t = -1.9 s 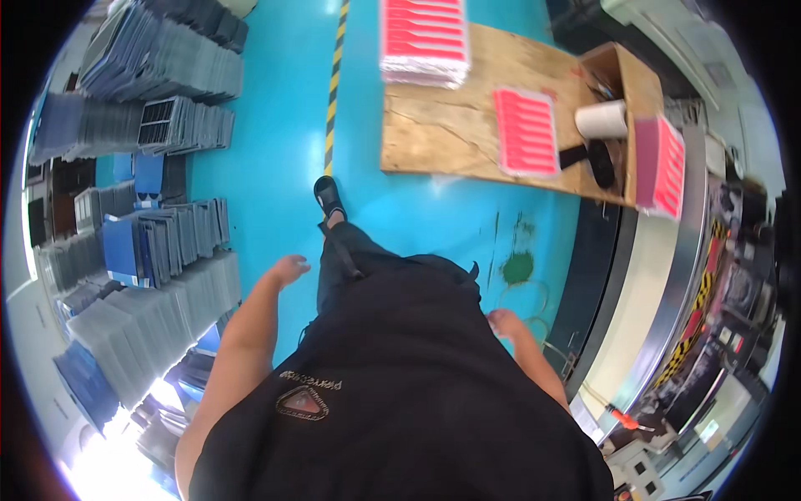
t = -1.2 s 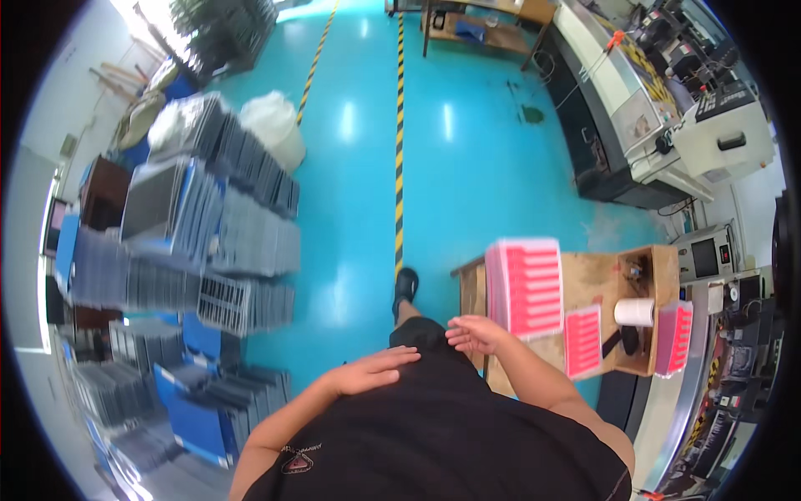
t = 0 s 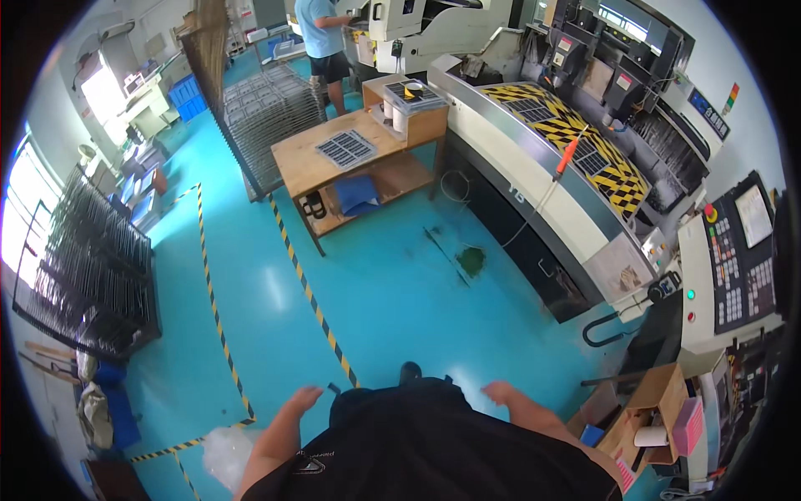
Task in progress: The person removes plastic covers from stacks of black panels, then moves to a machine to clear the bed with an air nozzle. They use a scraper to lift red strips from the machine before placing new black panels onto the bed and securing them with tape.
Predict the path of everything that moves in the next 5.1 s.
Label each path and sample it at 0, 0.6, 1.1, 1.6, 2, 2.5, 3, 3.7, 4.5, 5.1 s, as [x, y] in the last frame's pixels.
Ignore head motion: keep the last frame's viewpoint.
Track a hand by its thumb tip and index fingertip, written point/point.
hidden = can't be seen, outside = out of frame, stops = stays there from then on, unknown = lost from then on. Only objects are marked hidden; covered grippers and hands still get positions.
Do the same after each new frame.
orange air blow gun: [568, 153] [568, 153] [577, 153] [544, 66] [528, 66] [574, 102] [582, 147] [602, 148] [569, 119] [546, 101]
left hand: [322, 387]/[318, 389] [336, 254]/[330, 268] [388, 183]/[383, 190] [412, 164]/[405, 171] [426, 159]/[420, 166] [428, 163]/[420, 171] [456, 162]/[446, 170] [455, 160]/[447, 167] [457, 159]/[449, 165] [439, 163]/[432, 169]
right hand: [479, 389]/[486, 396] [526, 213]/[538, 220] [566, 165]/[580, 168] [555, 83]/[561, 89] [536, 84]/[545, 84] [578, 119]/[587, 122] [578, 164]/[587, 174] [590, 158]/[593, 170] [559, 132]/[568, 144] [544, 111]/[550, 122]

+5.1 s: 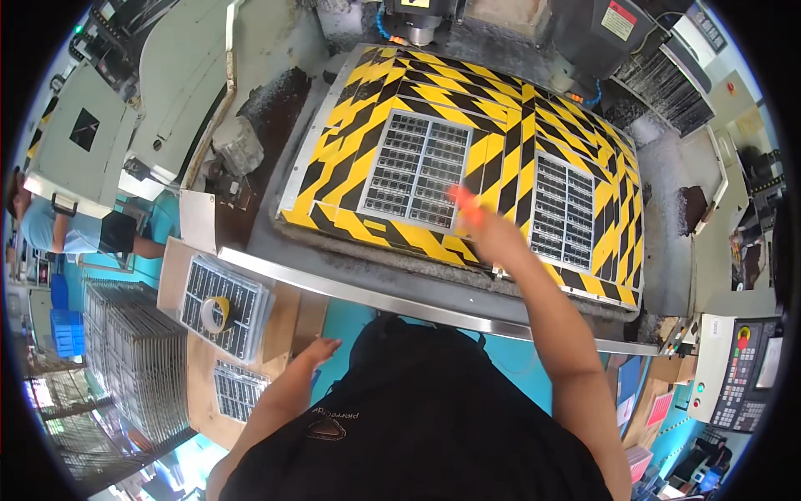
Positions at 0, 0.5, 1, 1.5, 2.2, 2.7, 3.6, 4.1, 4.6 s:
orange air blow gun: [467, 204] [476, 235] [629, 315] [637, 356] [637, 356] [637, 356] [637, 356] [637, 356] [630, 347]
machined black panel sheet: [418, 169] [418, 169] [418, 169] [418, 169] [418, 169] [427, 168] [427, 164] [181, 338] [238, 390]
machined black panel sheet: [563, 212] [563, 212] [563, 212] [563, 212] [563, 212] [570, 216] [431, 173] [187, 343] hidden
left hand: [340, 338]/[337, 343] [343, 319]/[342, 330] [359, 308]/[353, 318] [368, 326]/[365, 319] [380, 185]/[377, 190] [382, 182]/[378, 186] [390, 178]/[393, 165] [177, 398]/[169, 386] [279, 437]/[271, 434]
right hand: [467, 213]/[483, 216] [482, 240]/[502, 242] [614, 322]/[617, 324] [681, 318]/[684, 329] [603, 241]/[594, 246] [598, 252]/[597, 257] [463, 205]/[469, 199] [441, 354]/[429, 351] [562, 377]/[566, 366]

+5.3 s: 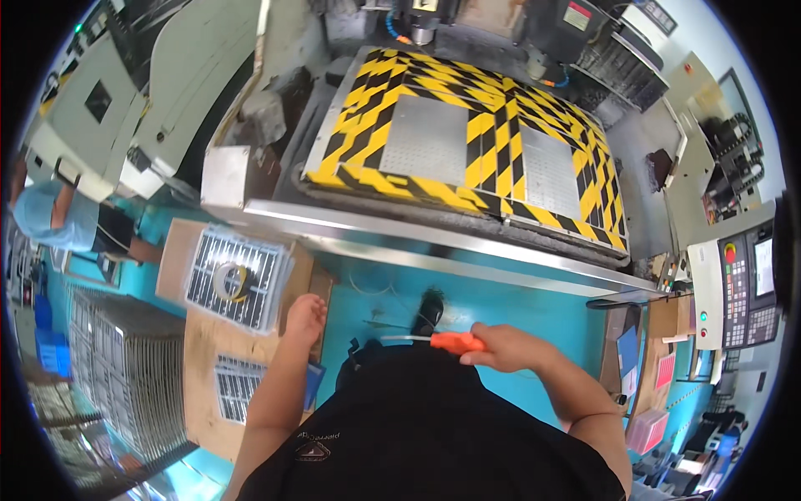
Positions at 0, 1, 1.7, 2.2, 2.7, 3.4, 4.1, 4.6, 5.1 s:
orange air blow gun: [457, 342] [465, 159] [588, 228] [587, 193] [586, 196] [602, 191] [469, 159] [607, 221] [571, 191]
left hand: [317, 306]/[317, 296] [325, 316]/[329, 312] [332, 296]/[335, 291] [328, 300]/[331, 295] [324, 306]/[327, 299] [329, 297]/[331, 293] [332, 296]/[333, 296] [325, 320]/[328, 321] [341, 320]/[346, 316]
right hand: [466, 359]/[479, 346] [465, 206]/[480, 204] [586, 260]/[598, 267] [568, 217]/[577, 227] [577, 220]/[584, 228] [591, 214]/[598, 226] [473, 191]/[489, 192] [590, 242]/[597, 249] [578, 212]/[588, 219]

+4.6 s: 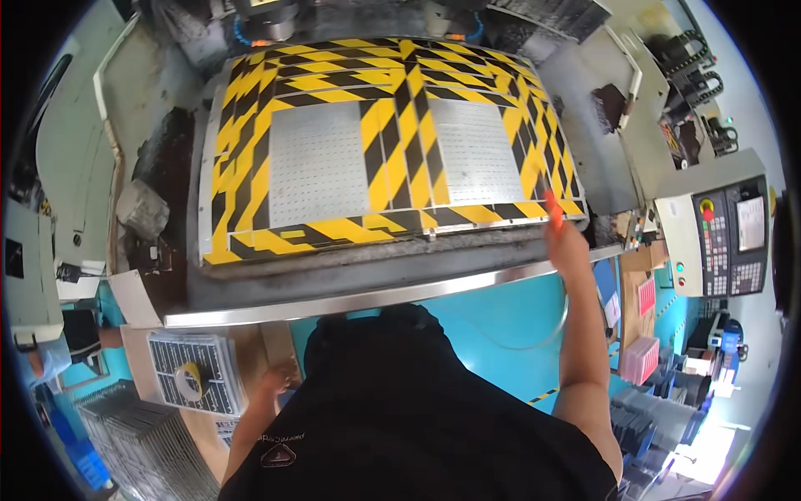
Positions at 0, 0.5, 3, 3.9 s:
orange air blow gun: [553, 210] [499, 176] [570, 259] [570, 259]
uncut black printed panel sheet: [194, 372] [194, 372] [185, 399] [202, 366]
left hand: [285, 371]/[290, 369] [300, 365]/[303, 357] [217, 411]/[218, 409] [214, 415]/[208, 387]
right hand: [535, 230]/[545, 234] [514, 191]/[528, 193] [222, 344]/[225, 334] [316, 297]/[305, 276]

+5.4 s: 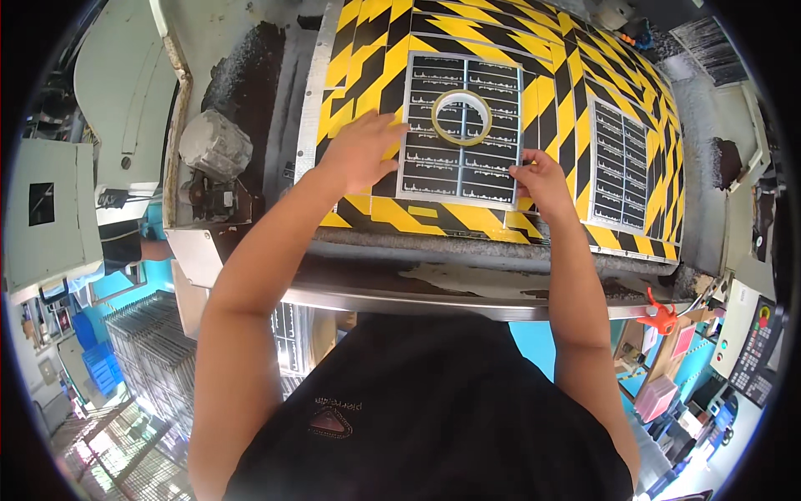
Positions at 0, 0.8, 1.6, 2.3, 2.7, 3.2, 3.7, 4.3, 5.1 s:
left hand: [399, 157]/[402, 128] [399, 180]/[415, 140] [402, 183]/[415, 140] [404, 189]/[424, 142] [405, 191]/[433, 144] [405, 192]/[434, 146] [396, 191]/[431, 144] unknown
right hand: [513, 169]/[516, 159] [518, 172]/[522, 163] [518, 173]/[523, 164] [517, 174]/[521, 166] [518, 175]/[522, 169] [519, 175]/[523, 169] [503, 180]/[526, 145] unknown

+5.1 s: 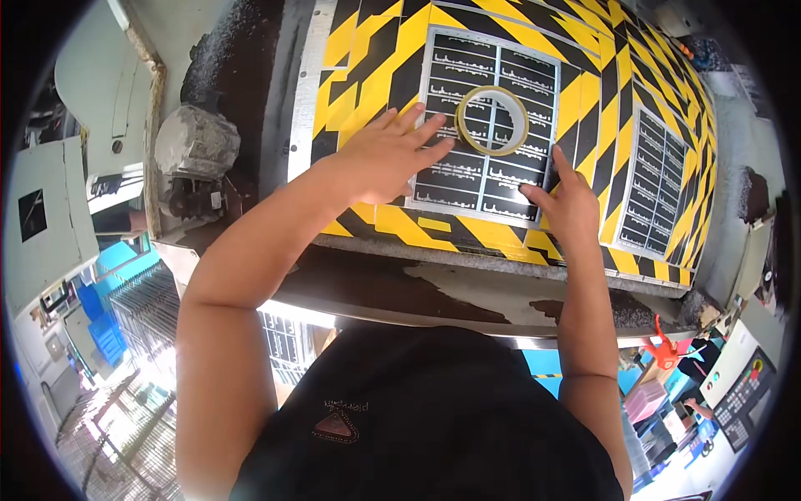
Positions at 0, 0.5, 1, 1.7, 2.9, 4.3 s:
uncut black printed panel sheet: [655, 183] [655, 183] [655, 183] [663, 196] [637, 179] [651, 187]
left hand: [405, 184]/[448, 141] [407, 185]/[450, 140] [437, 162]/[450, 156] [608, 215]/[630, 185] unknown
right hand: [525, 191]/[558, 152] [528, 191]/[561, 151] [559, 219]/[594, 166] [691, 228]/[682, 212] [664, 221]/[665, 218] [663, 222]/[666, 220]

